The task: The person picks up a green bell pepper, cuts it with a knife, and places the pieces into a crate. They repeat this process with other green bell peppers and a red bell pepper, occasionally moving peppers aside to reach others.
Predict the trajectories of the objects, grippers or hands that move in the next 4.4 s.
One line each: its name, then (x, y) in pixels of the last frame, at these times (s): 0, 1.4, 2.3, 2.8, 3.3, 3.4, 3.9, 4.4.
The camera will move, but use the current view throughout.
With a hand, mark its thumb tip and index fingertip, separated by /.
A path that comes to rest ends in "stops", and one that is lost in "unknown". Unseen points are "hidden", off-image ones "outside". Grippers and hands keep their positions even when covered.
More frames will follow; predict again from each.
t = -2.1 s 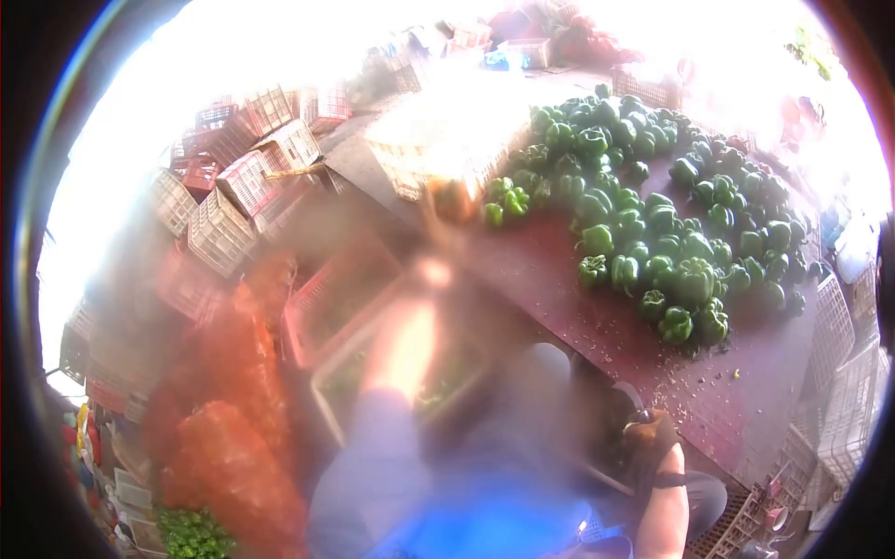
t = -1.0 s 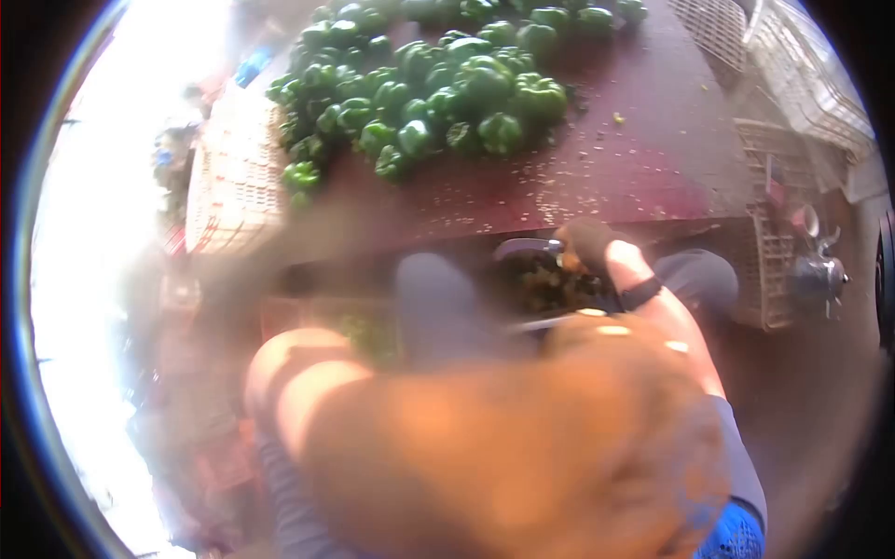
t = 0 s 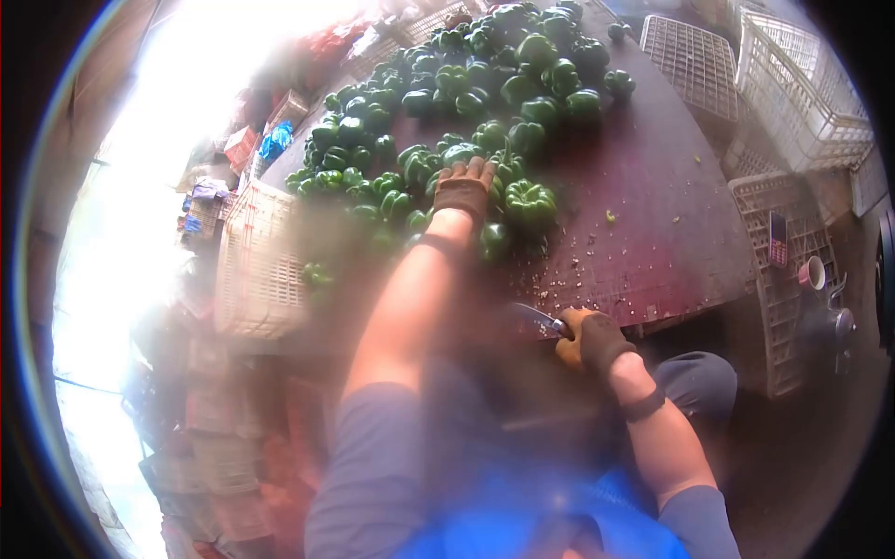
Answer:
green bell pepper: (464, 158) (490, 307) (525, 312) (528, 309) (534, 304) (543, 291) (536, 298) (527, 292)
left hand: (479, 209)/(491, 162) (502, 323)/(481, 301) (529, 320)/(516, 290) (521, 322)/(514, 291) (506, 296)/(510, 274) (507, 292)/(496, 267) (525, 331)/(514, 293) (531, 323)/(514, 299)
right hand: (564, 342)/(569, 334) (530, 340)/(538, 334) (528, 341)/(537, 297) (539, 332)/(539, 296) (547, 308)/(547, 283) (553, 301)/(557, 278) (533, 306)/(541, 282) (519, 312)/(546, 265)

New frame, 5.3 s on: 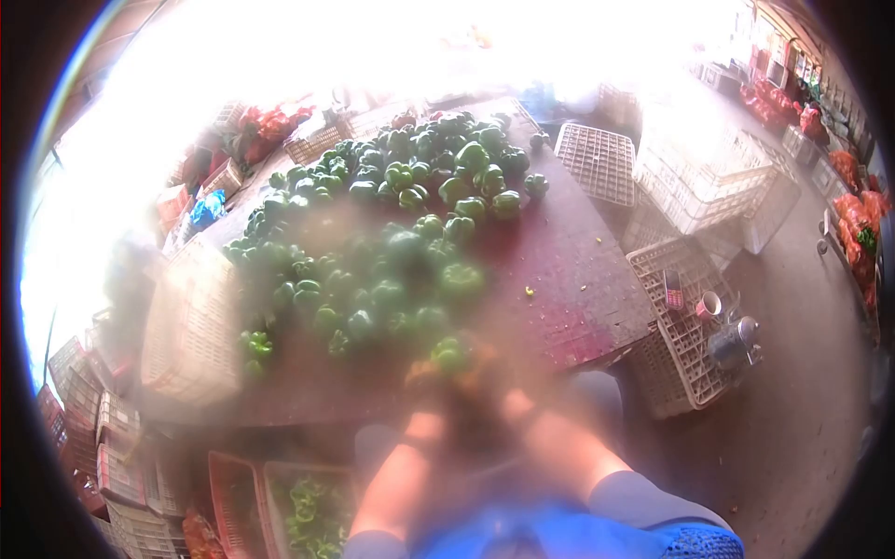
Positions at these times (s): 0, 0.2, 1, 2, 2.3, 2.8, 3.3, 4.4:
curved knife: hidden hidden (465, 324) (451, 339) (442, 337) (452, 336) (488, 317) (478, 334)
green bell pepper: (449, 355) (450, 356) (451, 353) (433, 366) (376, 386) (219, 506) hidden hidden
green bell pepper: (431, 320) (431, 320) (431, 320) (431, 320) (431, 320) (431, 320) (431, 320) (470, 341)
left hand: (452, 377)/(438, 368) (450, 378)/(435, 367) (443, 386)/(439, 368) (455, 366)/(416, 352) (362, 391)/(359, 368) (227, 466)/(237, 459) (402, 342)/(388, 329) (460, 360)/(464, 343)
right hand: (449, 373)/(462, 334) (449, 370)/(463, 332) (452, 368)/(464, 335) (459, 385)/(451, 347) (446, 388)/(434, 354) (456, 372)/(448, 349) (481, 348)/(479, 337) (483, 357)/(486, 341)

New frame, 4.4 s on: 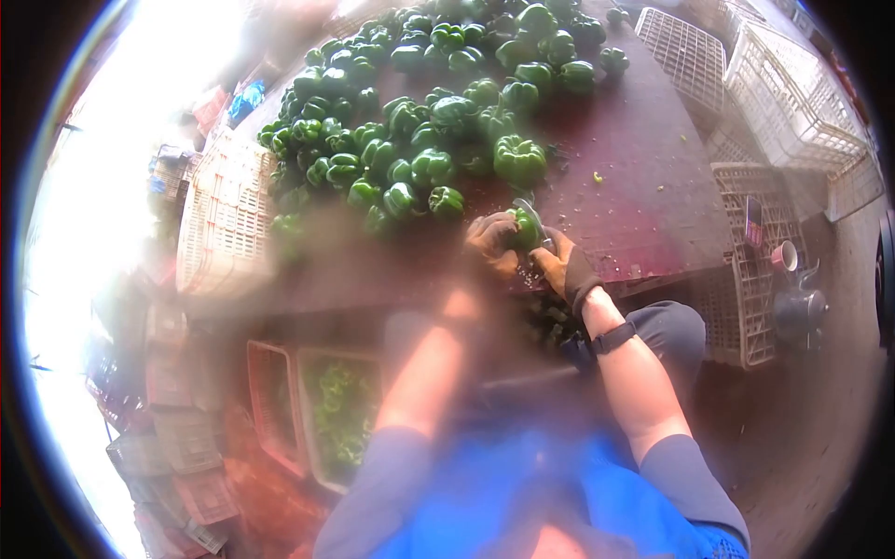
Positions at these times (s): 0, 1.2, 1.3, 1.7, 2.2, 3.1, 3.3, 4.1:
curved knife: (533, 221) (555, 229) (546, 224) (549, 209) hidden hidden hidden (540, 206)
green bell pepper: (522, 229) (516, 226) (527, 237) (528, 249) (534, 251) (535, 240) (535, 240) (522, 239)
left hand: (507, 251)/(514, 231) (524, 232)/(508, 216) (530, 250)/(519, 228) (523, 266)/(520, 250) (513, 265)/(515, 251) (540, 280)/(523, 229) (533, 276)/(520, 228) (521, 234)/(513, 229)
right hand: (535, 250)/(541, 230) (543, 268)/(549, 248) (534, 265)/(541, 237) (533, 272)/(532, 233) (542, 258)/(537, 239) (541, 264)/(532, 243) (542, 266)/(532, 241) (519, 264)/(530, 231)

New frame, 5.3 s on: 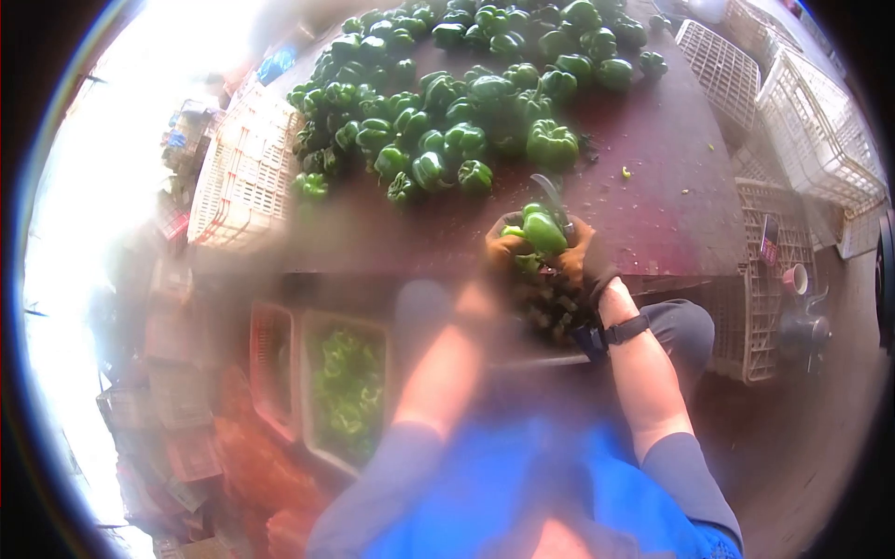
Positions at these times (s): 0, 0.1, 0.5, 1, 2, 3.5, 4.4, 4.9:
curved knife: (551, 197) (543, 198) (529, 200) (520, 240) (546, 225) (556, 229) (548, 202) (560, 192)
green bell pepper: (540, 232) (537, 235) (502, 238) (277, 315) hidden hidden hidden hidden
green bell pepper: (492, 95) (492, 95) (492, 95) (492, 95) (490, 92) (538, 213) (543, 231) (528, 237)
left hand: (533, 238)/(539, 219) (525, 240)/(535, 214) (489, 233)/(502, 215) (257, 326)/(263, 310) (501, 100)/(466, 76) (540, 237)/(525, 214) (544, 241)/(542, 215) (510, 229)/(521, 210)
right hand: (545, 251)/(550, 219) (549, 251)/(554, 219) (522, 262)/(519, 218) (529, 284)/(521, 260) (560, 260)/(559, 233) (555, 252)/(568, 218) (541, 252)/(549, 210) (549, 243)/(552, 214)

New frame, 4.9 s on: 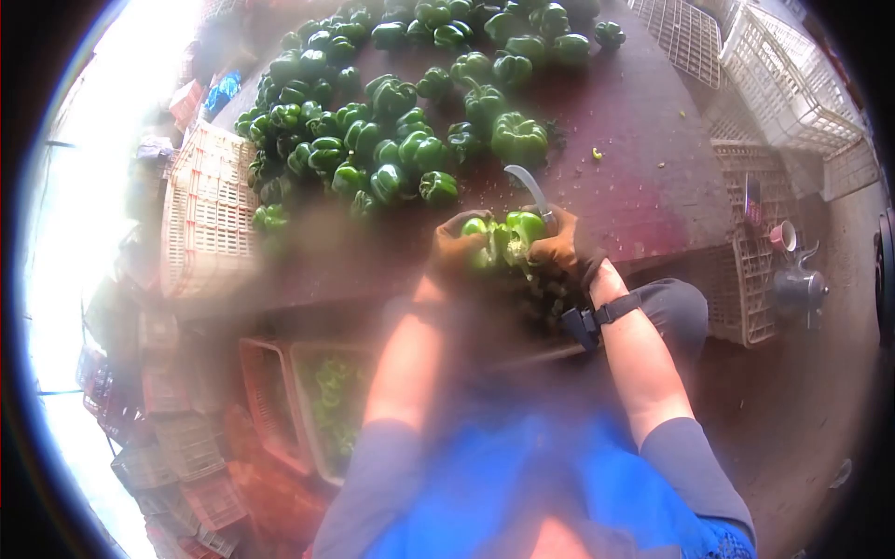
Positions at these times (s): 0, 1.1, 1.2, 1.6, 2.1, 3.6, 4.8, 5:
curved knife: (531, 189) (542, 190) (546, 190) (537, 197) (517, 193) (599, 179) (542, 201) (539, 199)
green bell pepper: (503, 238) (492, 232) (492, 231) (490, 235) (408, 268) hidden hidden hidden
large ribbed green bell pepper: (519, 140) (519, 140) (519, 140) (519, 140) (519, 140) (524, 141) (523, 200) (529, 202)
left hand: (484, 238)/(492, 215) (520, 267)/(522, 243) (525, 291)/(524, 257) (510, 248)/(481, 216) (414, 245)/(403, 228) (546, 147)/(514, 107) (522, 232)/(524, 209) (523, 230)/(524, 208)
right hand: (527, 246)/(525, 213) (533, 231)/(536, 221) (536, 230)/(539, 227) (533, 234)/(533, 226) (521, 248)/(511, 223) (587, 214)/(585, 196) (547, 228)/(555, 198) (548, 227)/(559, 194)

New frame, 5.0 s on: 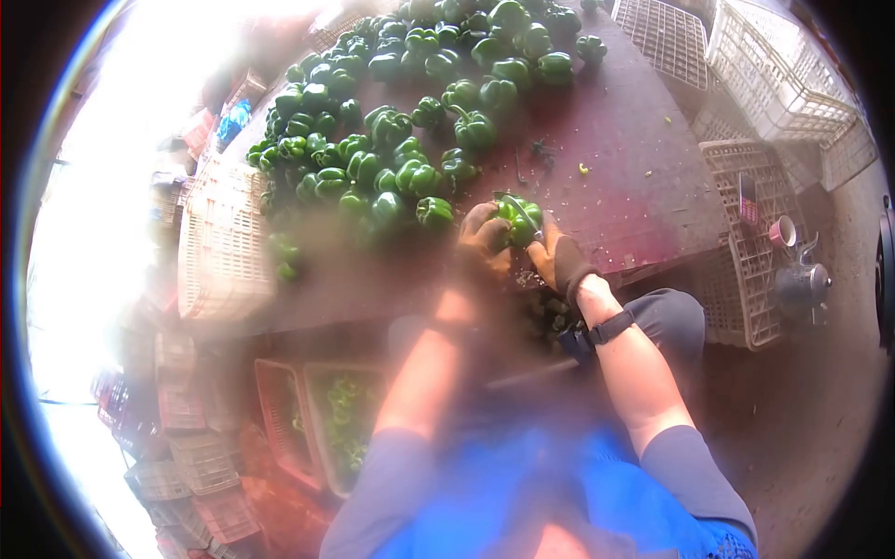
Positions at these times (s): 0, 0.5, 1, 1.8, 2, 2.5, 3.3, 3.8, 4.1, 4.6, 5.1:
curved knife: (526, 218) (542, 221) (534, 205) (545, 207) (547, 207) (534, 211) (532, 228) (539, 226) (516, 233) (514, 242) (511, 251)
large ribbed green bell pepper: (517, 221) (505, 216) (526, 236) (526, 232) (524, 234) (520, 234) (501, 250) (455, 256) (421, 272) (453, 259) (276, 383)
left hand: (510, 248)/(509, 227) (505, 230)/(488, 214) (522, 254)/(511, 235) (523, 274)/(512, 241) (519, 271)/(500, 236) (511, 257)/(507, 218) (489, 243)/(482, 228) (438, 255)/(431, 249) (403, 273)/(397, 266) (433, 271)/(423, 262) (263, 396)/(261, 383)
right hand: (535, 243)/(546, 211) (535, 262)/(550, 226) (530, 256)/(543, 218) (518, 244)/(537, 229) (518, 245)/(533, 234) (523, 266)/(527, 225) (536, 269)/(539, 240) (537, 264)/(540, 247) (523, 277)/(518, 254) (521, 267)/(520, 267) (518, 289)/(519, 288)

